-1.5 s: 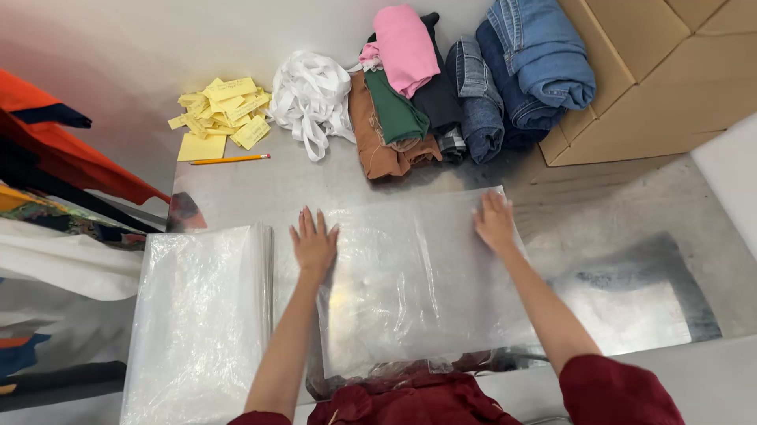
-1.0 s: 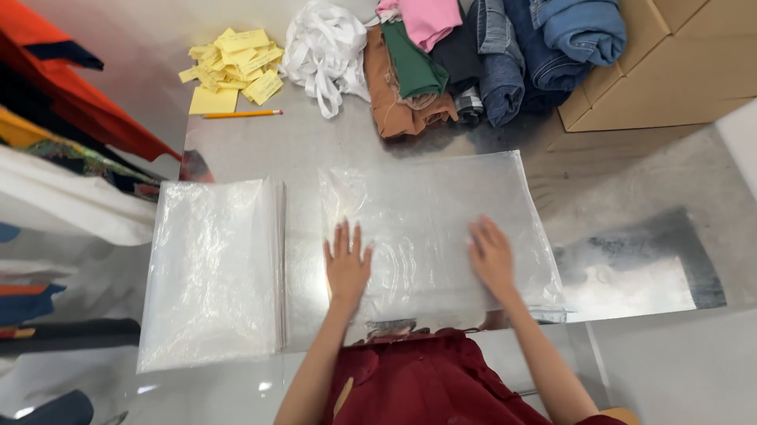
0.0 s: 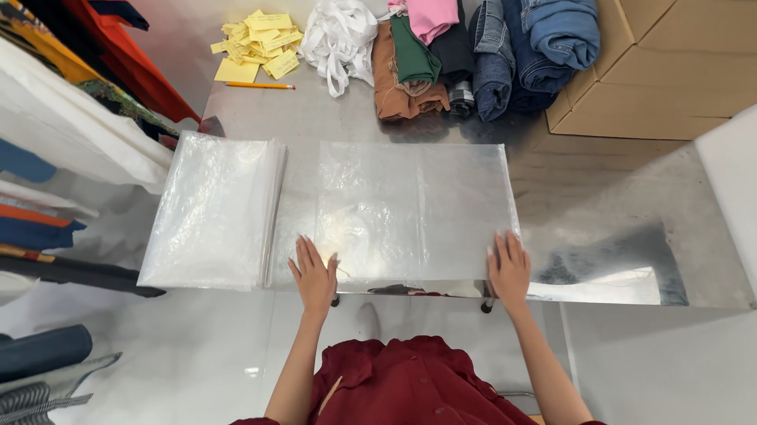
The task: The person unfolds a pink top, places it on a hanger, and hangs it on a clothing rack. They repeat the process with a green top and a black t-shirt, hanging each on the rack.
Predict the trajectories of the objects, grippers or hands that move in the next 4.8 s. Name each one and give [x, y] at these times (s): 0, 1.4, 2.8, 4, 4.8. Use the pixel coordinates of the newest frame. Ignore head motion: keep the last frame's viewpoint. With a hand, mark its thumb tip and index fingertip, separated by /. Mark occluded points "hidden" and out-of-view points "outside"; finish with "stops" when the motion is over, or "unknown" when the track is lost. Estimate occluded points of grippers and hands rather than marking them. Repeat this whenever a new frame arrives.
clear plastic bag: [416, 215] [443, 206] [458, 212] [250, 201] [227, 214]
left hand: [334, 254]/[310, 238] [399, 213]/[396, 213] [420, 219]/[406, 218] [188, 209]/[176, 205] [187, 180]/[179, 161]
right hand: [489, 252]/[495, 234] [420, 234]/[421, 216] [511, 213]/[512, 211] [298, 186]/[302, 185] [263, 179]/[271, 189]

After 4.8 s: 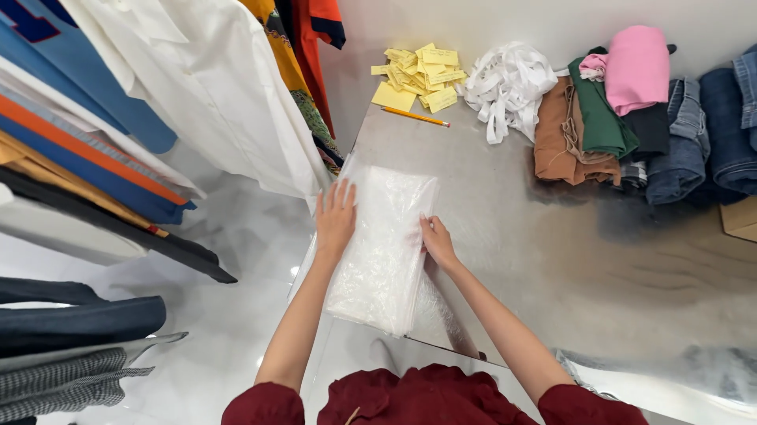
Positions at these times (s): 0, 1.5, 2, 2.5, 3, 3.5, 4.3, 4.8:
left hand: [354, 204]/[353, 185] [368, 244]/[364, 224] [367, 258]/[361, 239] [372, 288]/[360, 269] [347, 288]/[337, 269] [369, 236]/[358, 219] [394, 216]/[384, 203] [562, 188]/[557, 184]
right hand: [423, 218]/[421, 227] [372, 265]/[375, 236] [381, 281]/[391, 249] [384, 280]/[390, 254] [382, 304]/[392, 272] [406, 246]/[411, 222] [477, 218]/[484, 203] [681, 211]/[672, 204]

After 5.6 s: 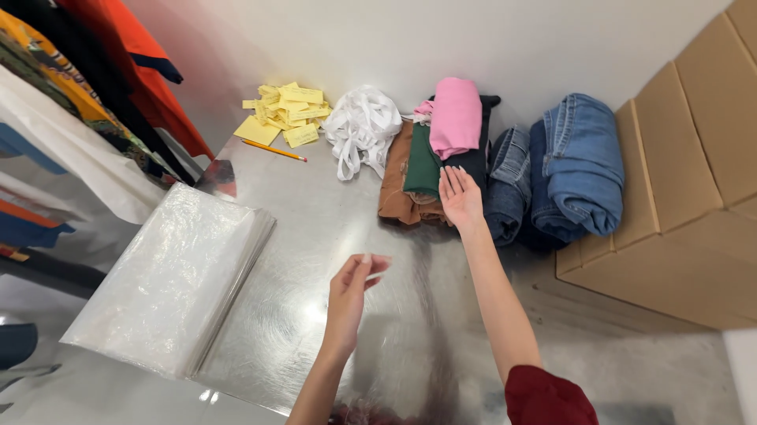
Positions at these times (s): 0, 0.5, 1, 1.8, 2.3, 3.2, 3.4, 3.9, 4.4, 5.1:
pink lace-trimmed top: [455, 116] [457, 114] [374, 256] outside outside outside outside outside outside outside
left hand: [367, 255]/[386, 263] [362, 250]/[379, 257] [345, 252]/[374, 246] [301, 422]/[334, 400] outside outside outside outside outside outside
right hand: [460, 170]/[455, 166] [460, 129]/[461, 135] [423, 260]/[436, 278] outside/[366, 403] outside outside outside outside outside outside

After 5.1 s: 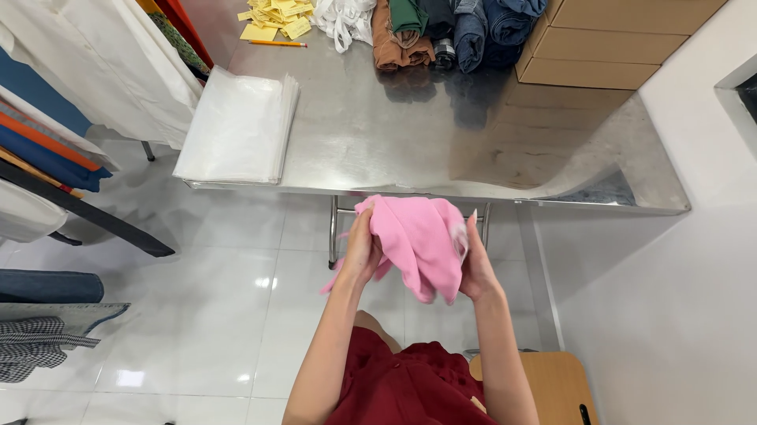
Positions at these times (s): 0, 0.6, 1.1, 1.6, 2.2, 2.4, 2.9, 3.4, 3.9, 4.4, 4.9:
pink lace-trimmed top: [414, 242] [439, 244] [434, 250] [414, 224] [326, 241] [270, 262] [118, 306] outside outside outside [216, 298]
white wire hanger: hidden hidden hidden hidden hidden hidden hidden hidden outside outside [137, 174]
left hand: [374, 212]/[380, 211] [437, 262]/[427, 209] [417, 212]/[418, 205] [322, 192]/[325, 190] [196, 216]/[201, 229] [153, 254]/[142, 263] outside outside outside outside [164, 226]/[190, 248]
right hand: [466, 204]/[427, 221] [429, 230]/[434, 224] [457, 242]/[458, 229] [502, 209]/[505, 198] [421, 158]/[420, 160] [361, 148]/[362, 159] [190, 179]/[200, 188] outside outside outside [214, 237]/[214, 248]

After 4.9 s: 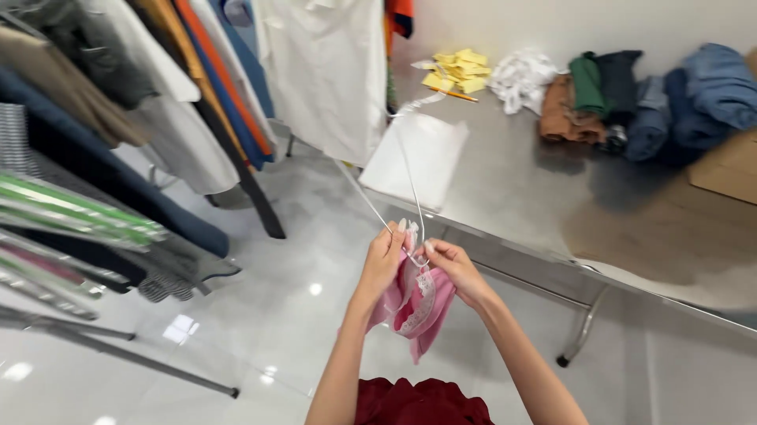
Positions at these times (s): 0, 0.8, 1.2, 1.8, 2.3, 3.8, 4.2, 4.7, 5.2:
pink lace-trimmed top: [416, 297] [437, 310] [269, 303] [189, 293] [216, 317] [390, 287] [475, 297] [529, 302] [539, 288]
white wire hanger: [384, 177] [330, 190] [201, 162] [114, 132] [140, 147] stops
silver wire hanger: hidden hidden hidden hidden hidden [294, 171] [514, 210] [658, 205] [648, 209]
left hand: [402, 224]/[410, 249] [391, 236]/[407, 258] [180, 279]/[238, 268] [130, 274]/[149, 261] [138, 258]/[190, 247] [358, 215]/[380, 221] [460, 237]/[457, 257] [468, 239]/[471, 238] [476, 236]/[472, 229]
right hand: [425, 245]/[417, 254] [415, 247]/[400, 244] [254, 212]/[238, 208] [143, 186]/[130, 177] [157, 242]/[157, 230] [437, 238]/[428, 258] [536, 220]/[498, 223] [694, 222]/[664, 224] [679, 237]/[635, 256]

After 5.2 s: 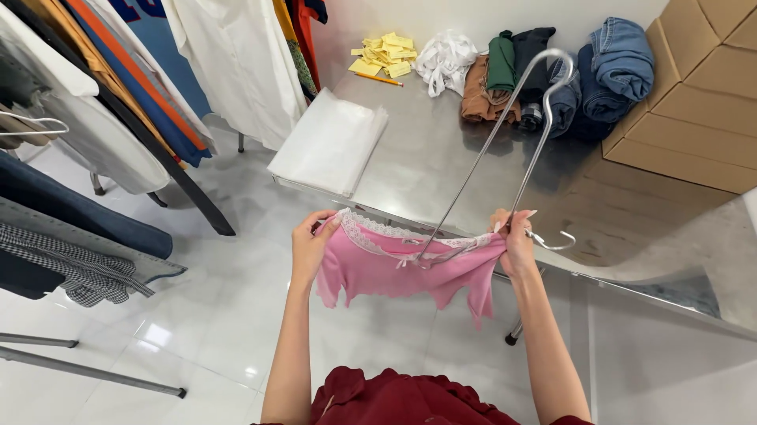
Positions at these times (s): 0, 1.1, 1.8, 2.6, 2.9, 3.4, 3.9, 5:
pink lace-trimmed top: [405, 267] [398, 270] [397, 267] [397, 264] [420, 269] [380, 272] [282, 242] [210, 29]
silver wire hanger: [506, 183] [459, 241] [447, 233] [436, 234] [437, 229] [367, 231] [261, 174] outside
left hand: [341, 219]/[340, 212] [338, 225]/[337, 222] [322, 219]/[321, 217] [324, 226]/[325, 224] [354, 237]/[354, 234] [291, 245]/[293, 249] [223, 197]/[202, 189] [126, 44]/[136, 46]
right hand: [532, 209]/[499, 230] [463, 236]/[477, 259] [467, 227]/[480, 253] [456, 225]/[471, 248] [434, 221]/[450, 241] [413, 232]/[414, 228] [325, 182]/[325, 182] outside

